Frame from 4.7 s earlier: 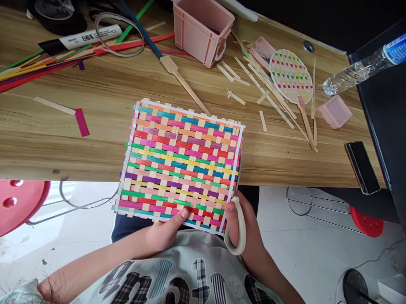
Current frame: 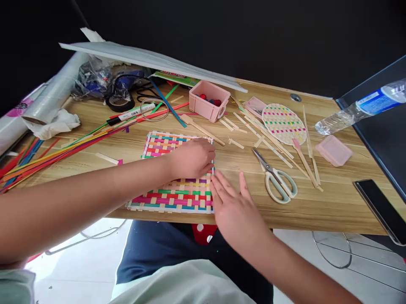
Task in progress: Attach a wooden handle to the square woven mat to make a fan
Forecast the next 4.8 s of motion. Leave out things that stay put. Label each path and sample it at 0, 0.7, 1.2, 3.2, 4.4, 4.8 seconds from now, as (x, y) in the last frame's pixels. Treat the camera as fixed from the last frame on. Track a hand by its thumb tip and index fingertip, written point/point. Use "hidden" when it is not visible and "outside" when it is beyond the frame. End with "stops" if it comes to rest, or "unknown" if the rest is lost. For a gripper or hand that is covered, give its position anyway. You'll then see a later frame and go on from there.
white whiteboard marker: (136, 112) (136, 112) (136, 112) (161, 141) hidden (234, 139)
black marker cap: (113, 121) (113, 121) (113, 121) (134, 157) hidden hidden
left hand: (212, 166)/(210, 164) (217, 157)/(222, 143) (221, 167)/(220, 145) (143, 160)/(142, 156) (142, 234)/(142, 226) (175, 170)/(172, 174)
right hand: (213, 202)/(207, 186) (199, 220)/(205, 192) (195, 220)/(197, 195) unknown

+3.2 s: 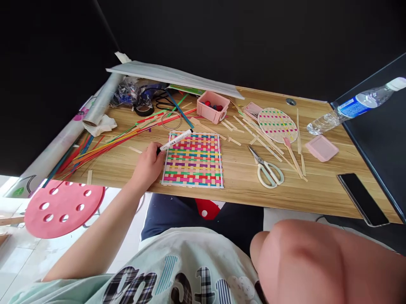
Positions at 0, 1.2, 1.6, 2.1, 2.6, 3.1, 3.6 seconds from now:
square colorful woven mat: (193, 159) (193, 159) (193, 159) (208, 162) stops
white whiteboard marker: (177, 139) hidden (230, 137) (228, 148) (219, 149) stops
black marker cap: (158, 150) hidden hidden (186, 137) stops
left hand: (166, 152)/(165, 149) (170, 194)/(168, 193) (189, 158)/(186, 162) (189, 139)/(185, 139) stops

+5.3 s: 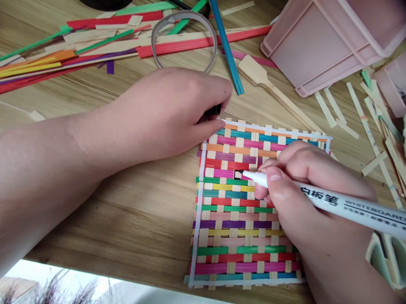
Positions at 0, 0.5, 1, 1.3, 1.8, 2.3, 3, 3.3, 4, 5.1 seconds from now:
square colorful woven mat: (257, 203) (257, 204) (258, 213) (270, 226) stops
black marker cap: (213, 110) (213, 110) (212, 108) (211, 110) (223, 80) hidden hidden hidden hidden (283, 179)
left hand: (218, 121)/(205, 122) (218, 122)/(204, 123) (221, 121)/(213, 118) (225, 127)/(209, 122) (226, 102)/(221, 120) unknown
right hand: (263, 171)/(271, 201) (264, 173)/(280, 209) (356, 165)/(380, 215) unknown

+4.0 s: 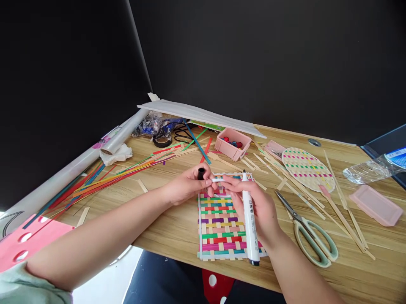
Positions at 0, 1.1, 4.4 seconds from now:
white whiteboard marker: (250, 220) (262, 189) (268, 178)
black marker cap: (201, 173) (214, 184) hidden
left hand: (213, 176)/(202, 176) (214, 190)/(220, 187) (209, 178)/(211, 179)
right hand: (233, 193)/(233, 192) (243, 182)/(245, 185) (248, 157)/(244, 152)

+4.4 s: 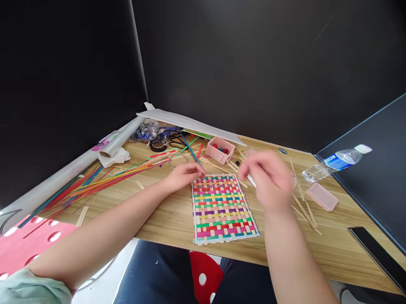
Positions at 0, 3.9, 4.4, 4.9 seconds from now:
square colorful woven mat: (221, 206) (221, 206) (222, 210) (220, 218)
pink plastic bin: (219, 149) (192, 153) stops
long plain bamboo strip: hidden (271, 180) (281, 189) (281, 197)
left hand: (203, 174)/(204, 176) (181, 151)/(174, 147) (211, 192)/(213, 178) (209, 198)/(212, 180)
right hand: (232, 157)/(229, 154) (298, 200)/(296, 197) (311, 199)/(305, 196) (303, 218)/(300, 218)

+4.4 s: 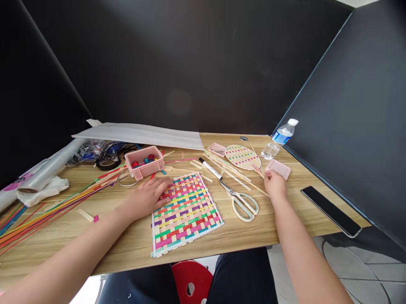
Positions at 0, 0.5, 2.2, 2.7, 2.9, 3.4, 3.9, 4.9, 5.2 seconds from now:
square colorful woven mat: (184, 211) (184, 221) (193, 215) (193, 223) (188, 217) (179, 192) (195, 144) (162, 112) (164, 112)
paddle-shaped wooden handle: (179, 170) (179, 170) (179, 170) (184, 165) (199, 159) (209, 166) (231, 157) (197, 173) (197, 174)
left hand: (169, 196)/(172, 182) (167, 204)/(171, 184) (155, 197)/(164, 186) (155, 202)/(166, 187) (152, 198)/(162, 183) (141, 181)/(144, 170) (162, 175)/(169, 165) (157, 158)/(156, 154) (159, 159)/(157, 155)
right hand: (268, 176)/(263, 174) (264, 195)/(262, 195) unknown

